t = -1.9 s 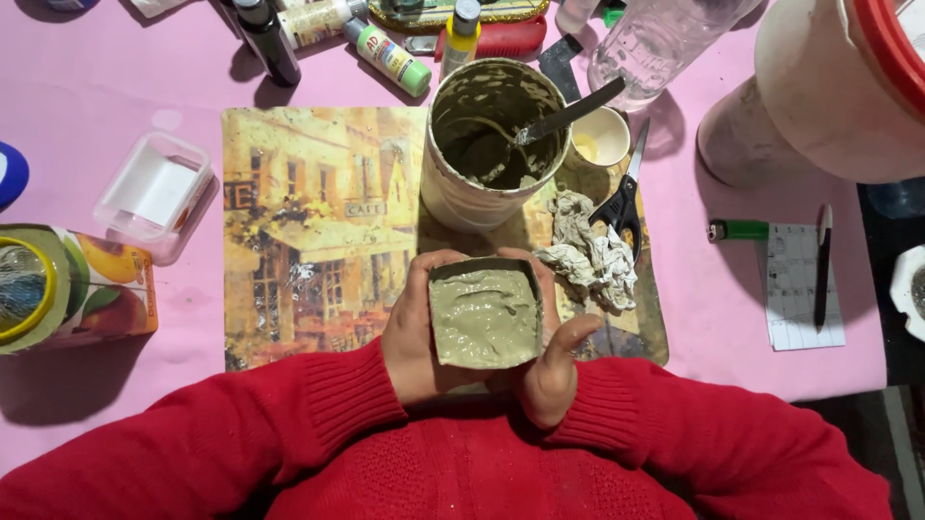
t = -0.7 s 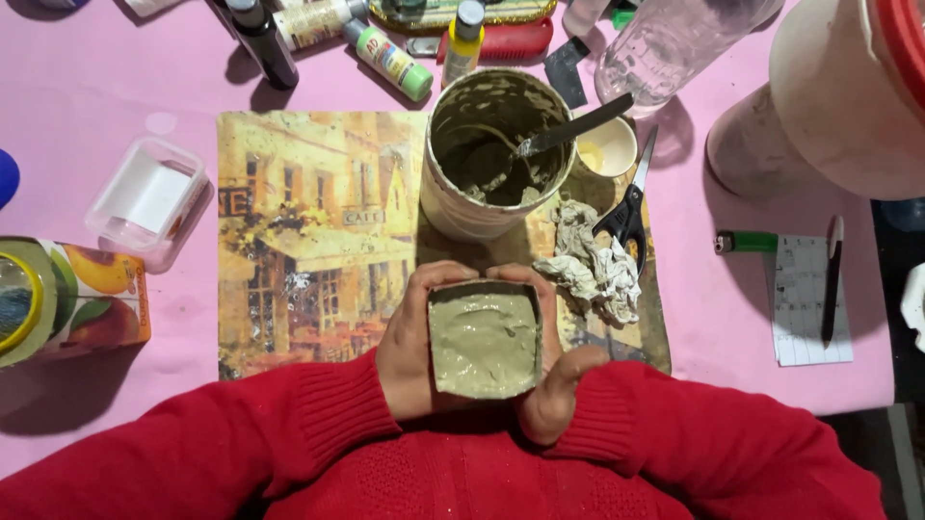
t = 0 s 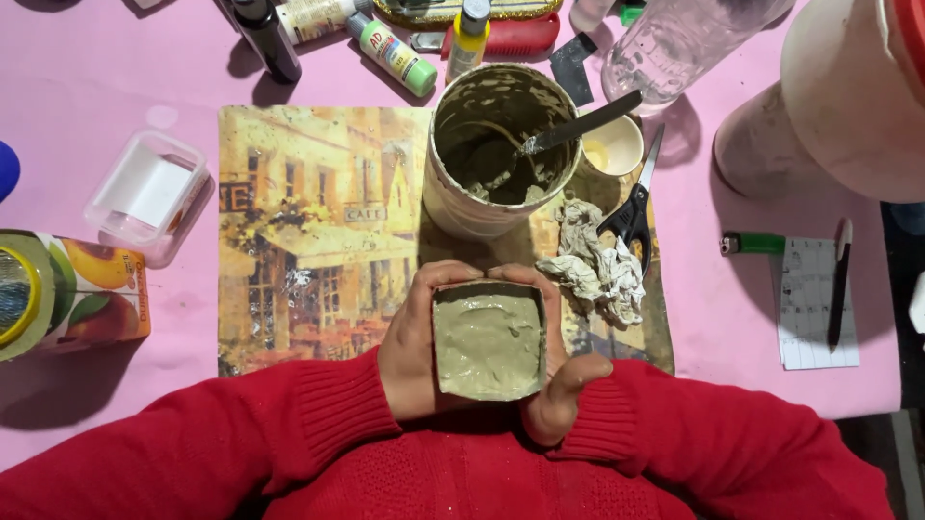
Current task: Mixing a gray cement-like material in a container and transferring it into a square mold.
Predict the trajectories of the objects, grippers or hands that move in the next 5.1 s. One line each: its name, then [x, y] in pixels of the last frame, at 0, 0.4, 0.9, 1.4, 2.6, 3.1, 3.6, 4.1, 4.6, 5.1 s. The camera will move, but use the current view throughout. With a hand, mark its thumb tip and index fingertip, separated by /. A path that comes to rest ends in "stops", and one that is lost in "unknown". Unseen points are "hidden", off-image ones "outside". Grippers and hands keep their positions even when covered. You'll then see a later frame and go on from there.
square mold filled with gray cement: [488, 341] [488, 333] [494, 321] [494, 329] [487, 321] [487, 332] [488, 332] [488, 336] [485, 333] [485, 313]
left hand: [500, 375]/[464, 272] [504, 380]/[462, 270] [515, 378]/[473, 262] [514, 371]/[466, 259] [510, 364]/[466, 258] [474, 314]/[467, 271] [503, 362]/[461, 264] [482, 332]/[462, 266] [504, 370]/[461, 265] [502, 360]/[468, 265]
right hand: [613, 365]/[512, 270] [592, 342]/[509, 278] [611, 340]/[516, 260] [595, 332]/[509, 272] [602, 333]/[510, 259] [612, 357]/[513, 261] [617, 358]/[512, 261] [617, 366]/[511, 262] [616, 360]/[511, 262] [597, 322]/[507, 258]

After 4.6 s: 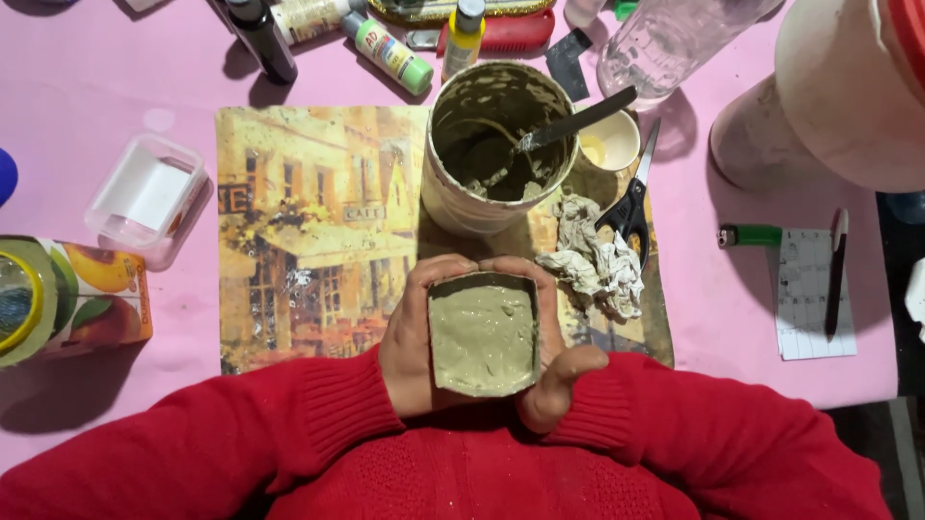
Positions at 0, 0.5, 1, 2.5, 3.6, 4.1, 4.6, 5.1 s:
square mold filled with gray cement: [481, 334] [481, 314] [485, 320] [488, 314] [484, 310] [481, 310] stops
left hand: [501, 370]/[456, 265] [499, 360]/[464, 265] [494, 364]/[457, 257] [517, 402]/[458, 342] [487, 400]/[458, 336] [478, 372]/[464, 328] [484, 376]/[468, 329] [476, 378]/[469, 330]
right hand: [610, 359]/[506, 262] [592, 321]/[503, 258] [604, 319]/[494, 259] [593, 298]/[489, 233] [457, 362]/[484, 254] [457, 363]/[491, 253] [459, 370]/[493, 258] [458, 370]/[488, 265]

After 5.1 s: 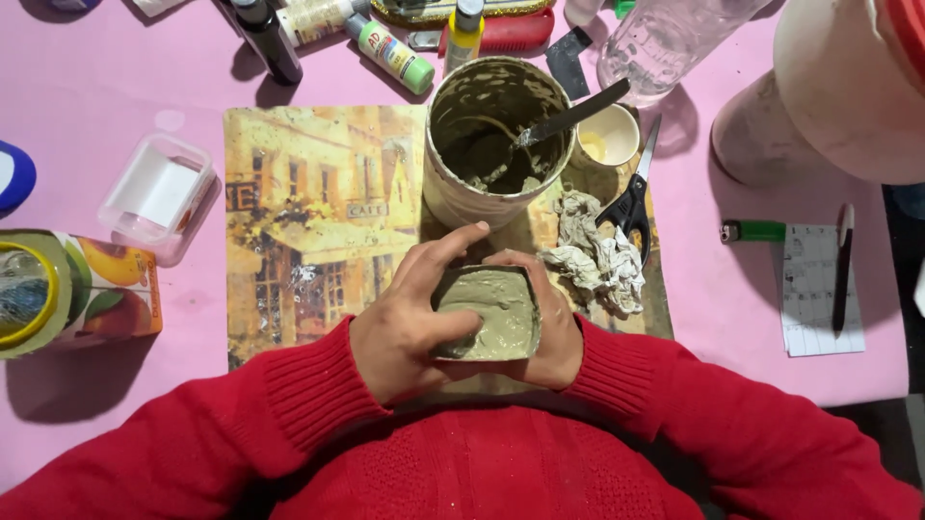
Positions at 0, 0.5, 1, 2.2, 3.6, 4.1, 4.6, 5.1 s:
left hand: [479, 374]/[472, 326] [477, 374]/[470, 327] [501, 393]/[476, 326] [456, 408]/[451, 319] [317, 258]/[395, 225] [364, 361]/[414, 289] [406, 475]/[422, 325] [435, 438]/[431, 333]
right hand: [462, 367]/[491, 260] [461, 367]/[494, 253] [492, 391]/[539, 245] [502, 406]/[524, 240] [489, 380]/[522, 235] stops

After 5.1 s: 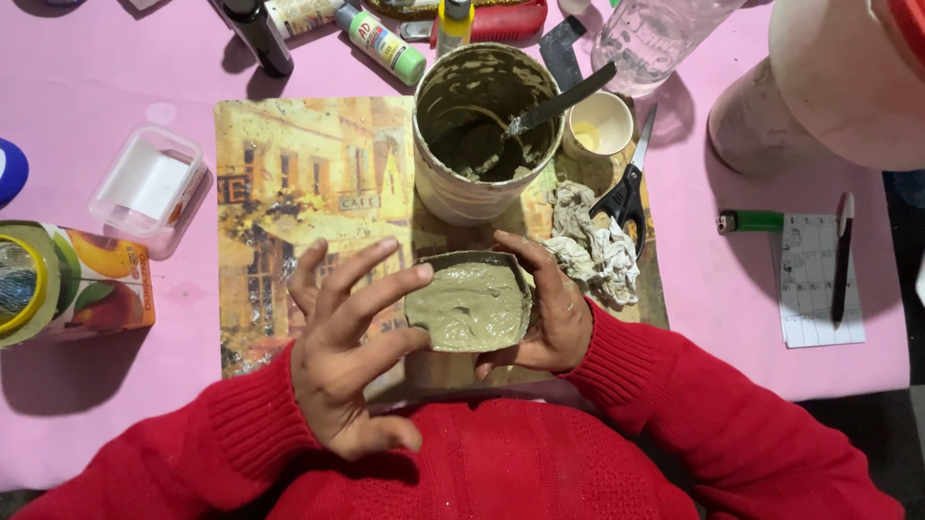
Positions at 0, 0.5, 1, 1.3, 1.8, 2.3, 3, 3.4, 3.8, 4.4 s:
crumpled stained white rag: [593, 247] [593, 247] [593, 247] [593, 247] [593, 247] [593, 247] [593, 247] [593, 247] [593, 247] [647, 293]
left hand: [423, 436]/[422, 330] [428, 410]/[416, 311] [424, 374]/[406, 275] [420, 382]/[414, 282] [433, 395]/[415, 269] [497, 388]/[416, 239] [493, 359]/[421, 234] [506, 402]/[475, 294] [490, 418]/[469, 306] [550, 495]/[568, 360]
right hand: [481, 380]/[507, 234] [485, 385]/[504, 232] [482, 384]/[503, 233] [484, 384]/[501, 232] [476, 386]/[497, 235] [472, 384]/[505, 235] [465, 375]/[500, 244] [608, 370]/[535, 229] [580, 331]/[544, 218] [682, 277]/[691, 255]

